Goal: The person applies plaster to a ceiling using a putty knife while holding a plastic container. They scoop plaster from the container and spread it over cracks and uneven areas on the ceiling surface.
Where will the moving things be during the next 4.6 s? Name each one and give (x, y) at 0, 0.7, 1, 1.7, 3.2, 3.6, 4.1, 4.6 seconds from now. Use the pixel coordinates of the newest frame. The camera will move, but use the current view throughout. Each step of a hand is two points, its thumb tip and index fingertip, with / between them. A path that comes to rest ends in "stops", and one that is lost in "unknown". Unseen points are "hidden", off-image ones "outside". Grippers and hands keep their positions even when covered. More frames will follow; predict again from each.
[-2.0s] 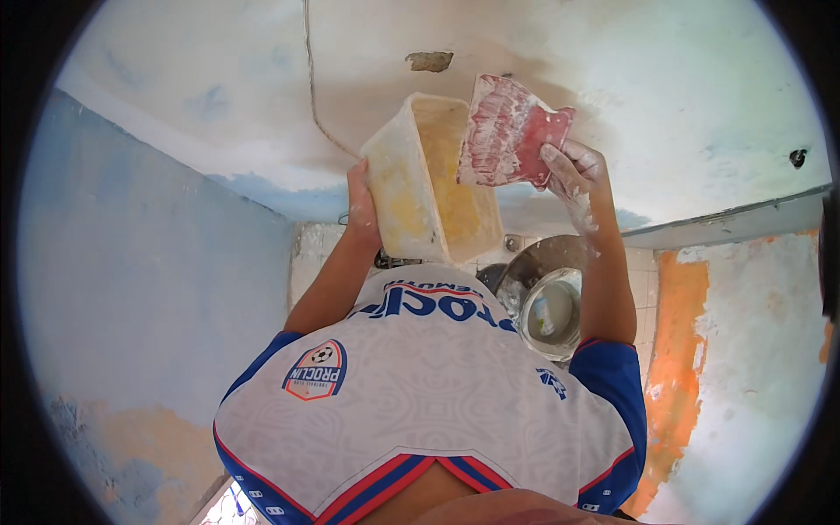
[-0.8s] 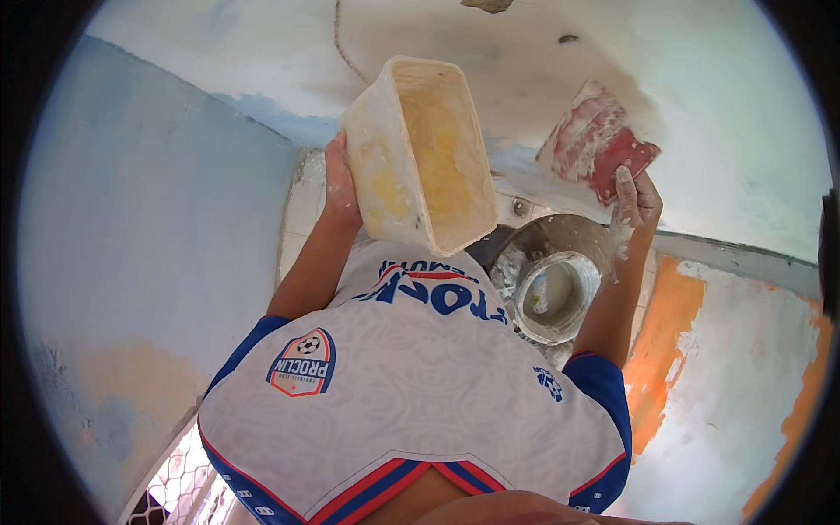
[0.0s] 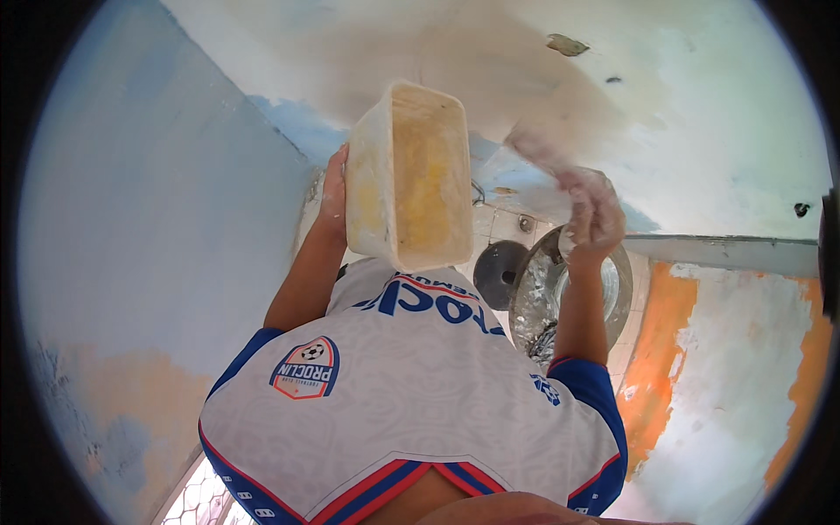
cream rectangular plastic container: (409, 177) (333, 234) (325, 211) (314, 217) (313, 182) (322, 180) (371, 179) (456, 155)
red plastic putty knife: (541, 155) (396, 215) (396, 225) (407, 180) (380, 211) (386, 230) (473, 206) (546, 167)
left hand: (344, 146)/(384, 140) (281, 191)/(317, 184) (273, 171)/(308, 168) (266, 169)/(299, 163) (262, 138)/(287, 136) (276, 134)/(304, 138) (323, 149)/(356, 149) (414, 126)/(446, 130)
right hand: (572, 190)/(572, 173) (422, 193)/(417, 174) (417, 198)/(415, 177) (434, 157)/(425, 126) (387, 188)/(377, 165) (387, 201)/(380, 182) (499, 197)/(490, 172) (566, 175)/(574, 153)

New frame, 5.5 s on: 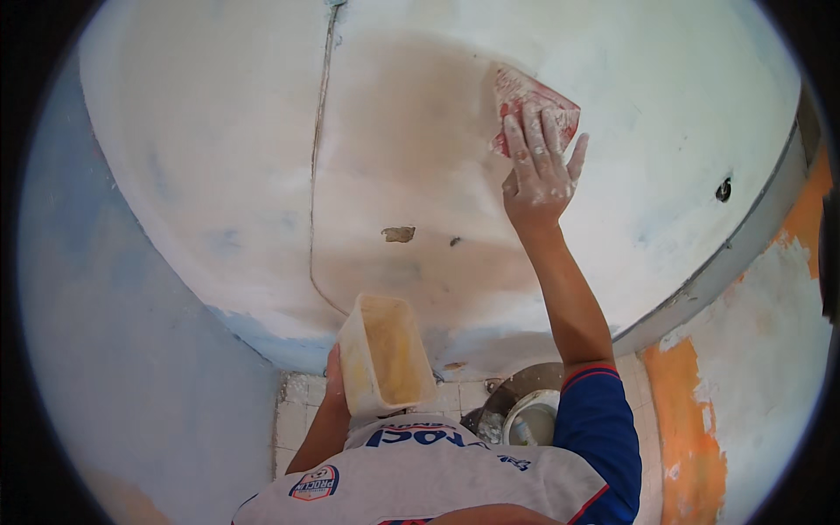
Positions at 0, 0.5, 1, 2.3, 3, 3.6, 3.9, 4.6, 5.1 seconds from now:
cream rectangular plastic container: (385, 354) (376, 364) (382, 359) (371, 356) (322, 366) (306, 365) (303, 366) (303, 367) (289, 368)
red plastic putty knife: (532, 112) (547, 132) (517, 177) (515, 96) (449, 179) (440, 184) (523, 117) (464, 154) (526, 111)
left hand: (336, 341)/(365, 329) (331, 354)/(359, 339) (338, 350)/(367, 336) (326, 345)/(356, 334) (276, 354)/(304, 345) (263, 354)/(291, 346) (263, 355)/(291, 348) (263, 358)/(290, 352) (256, 362)/(282, 354)
right hand: (531, 159)/(513, 115) (538, 172)/(520, 141) (516, 217)/(495, 189) (517, 147)/(500, 102) (449, 218)/(429, 188) (441, 225)/(419, 196) (518, 158)/(509, 115) (467, 200)/(452, 169) (520, 159)/(512, 123)

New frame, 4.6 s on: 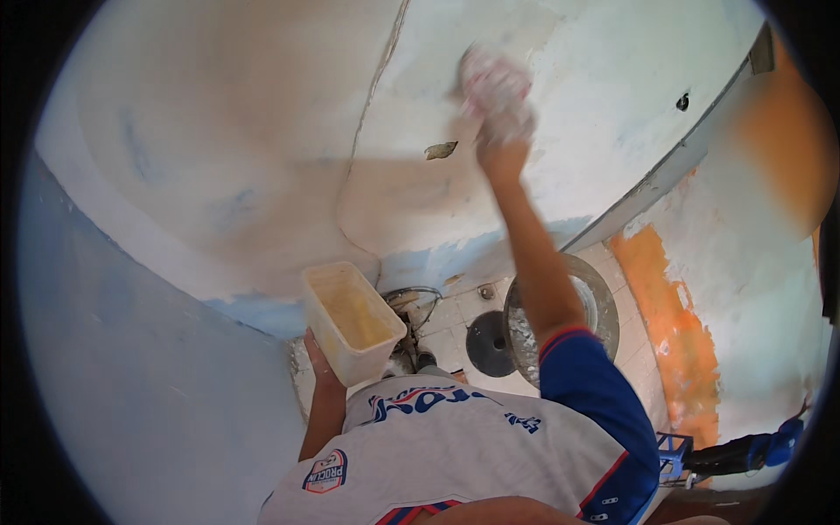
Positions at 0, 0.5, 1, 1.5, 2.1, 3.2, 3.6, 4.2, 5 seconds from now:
cream rectangular plastic container: (352, 320) (338, 328) (344, 325) (337, 325) (338, 317) (354, 278) (361, 269) (368, 289) (295, 332)
red plastic putty knife: (492, 81) (546, 47) (562, 66) (552, 95) (540, 80) (524, 104) (498, 158) (521, 111) (505, 74)
left hand: (309, 330)/(332, 312) (303, 337)/(325, 317) (309, 332)/(330, 316) (304, 331)/(325, 313) (306, 324)/(326, 307) (319, 278)/(340, 257) (328, 272)/(346, 250) (330, 298)/(347, 271) (261, 348)/(279, 324)
right hand: (498, 120)/(484, 95) (540, 85)/(538, 57) (562, 97)/(563, 69) (541, 123)/(543, 91) (539, 110)/(527, 79) (537, 129)/(529, 113) (495, 171)/(489, 158) (535, 119)/(529, 105) (507, 107)/(511, 102)

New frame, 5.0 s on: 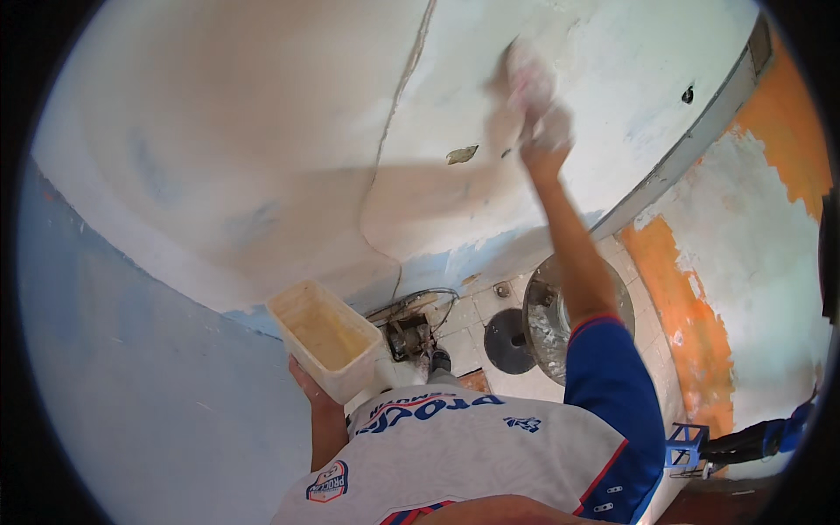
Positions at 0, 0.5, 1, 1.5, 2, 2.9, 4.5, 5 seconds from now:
cream rectangular plastic container: (324, 337) (310, 350) (328, 320) (295, 321) (274, 334) (299, 329) (410, 272) (415, 268)
red plastic putty knife: (528, 79) (481, 218) (472, 287) (341, 387) (289, 345) (317, 341) (565, 95) (583, 89)
left hand: (290, 354)/(308, 330) (276, 363)/(300, 339) (261, 326)/(286, 300) (218, 330)/(238, 288) (216, 368)/(214, 310) (240, 352)/(230, 291) (378, 295)/(385, 262) (383, 291)/(390, 257)
right hand: (530, 111)/(534, 106) (501, 238)/(505, 223) (505, 313)/(509, 291) (390, 390)/(372, 372) (305, 355)/(302, 336) (336, 351)/(333, 329) (563, 134)/(555, 110) (575, 122)/(567, 105)

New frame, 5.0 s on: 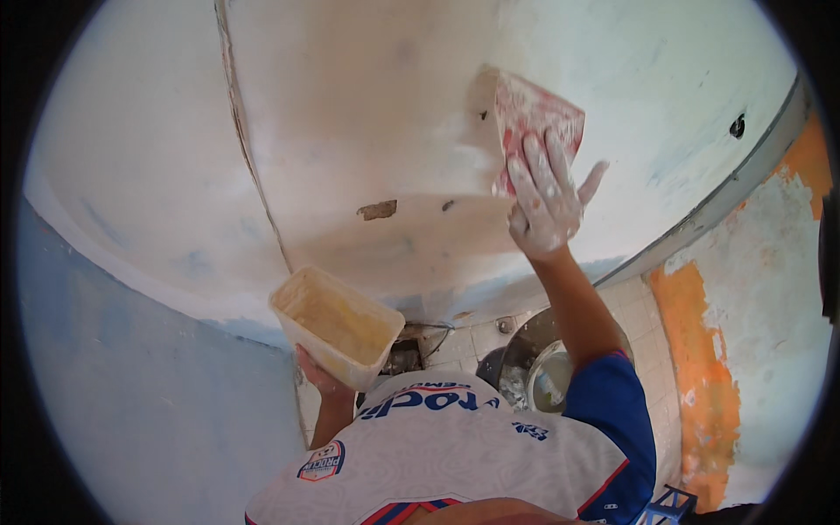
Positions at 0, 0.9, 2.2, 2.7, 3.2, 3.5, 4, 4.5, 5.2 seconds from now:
cream rectangular plastic container: (336, 327) (344, 324) (322, 366) (300, 394) (291, 394) (291, 389) (312, 354) (293, 336) (318, 314)
red plastic putty knife: (535, 127) (518, 125) (297, 371) (248, 404) (253, 396) (260, 391) (316, 313) (569, 90) (573, 47)
left hand: (296, 346)/(315, 311) (304, 342)/(320, 309) (262, 359)/(289, 322) (247, 392)/(270, 365) (239, 391)/(263, 358) (245, 390)/(262, 356) (262, 364)/(290, 337) (267, 343)/(295, 311) (286, 332)/(308, 297)
right hand: (521, 179)/(502, 157) (523, 175)/(497, 150) (315, 374)/(303, 354) (262, 408)/(251, 391) (264, 405)/(256, 388) (270, 398)/(260, 378) (345, 322)/(351, 290) (572, 150)/(563, 119) (557, 112)/(550, 92)

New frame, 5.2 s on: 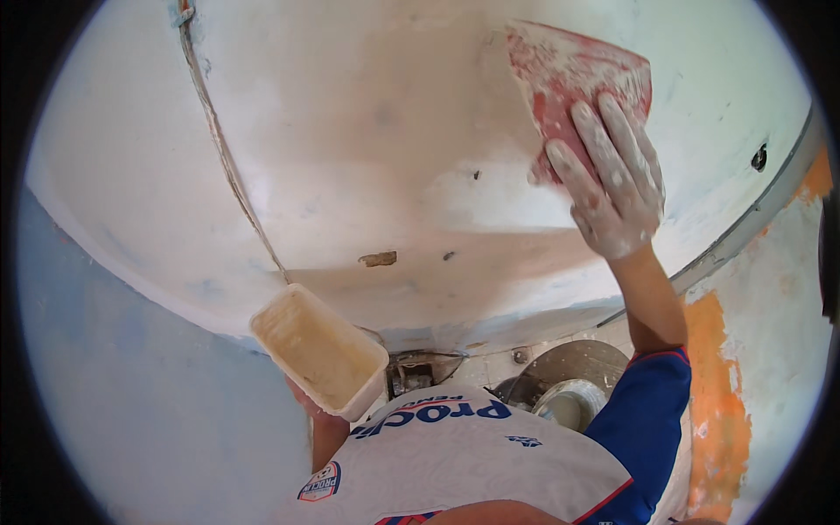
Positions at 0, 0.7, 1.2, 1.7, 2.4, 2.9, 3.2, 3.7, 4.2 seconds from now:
cream rectangular plastic container: (320, 350) (322, 354) (326, 366) (346, 354) (319, 367) (306, 368) (289, 378) (290, 382) (311, 355)
red plastic putty knife: (575, 92) (565, 159) (553, 176) (531, 199) (629, 118) (645, 94) (508, 225) (489, 245) (520, 128)
left hand: (289, 365)/(312, 333) (290, 368)/(309, 329) (300, 370)/(321, 333) (310, 371)/(332, 336) (291, 377)/(311, 346) (269, 381)/(288, 352) (258, 383)/(278, 355) (254, 391)/(275, 366) (274, 363)/(299, 336)
right hand: (556, 169)/(546, 151) (576, 213)/(560, 194) (568, 219)/(549, 209) (551, 242)/(528, 229) (642, 180)/(638, 157) (652, 154)/(644, 123) (538, 253)/(517, 229) (510, 283)/(488, 260) (540, 189)/(511, 151)

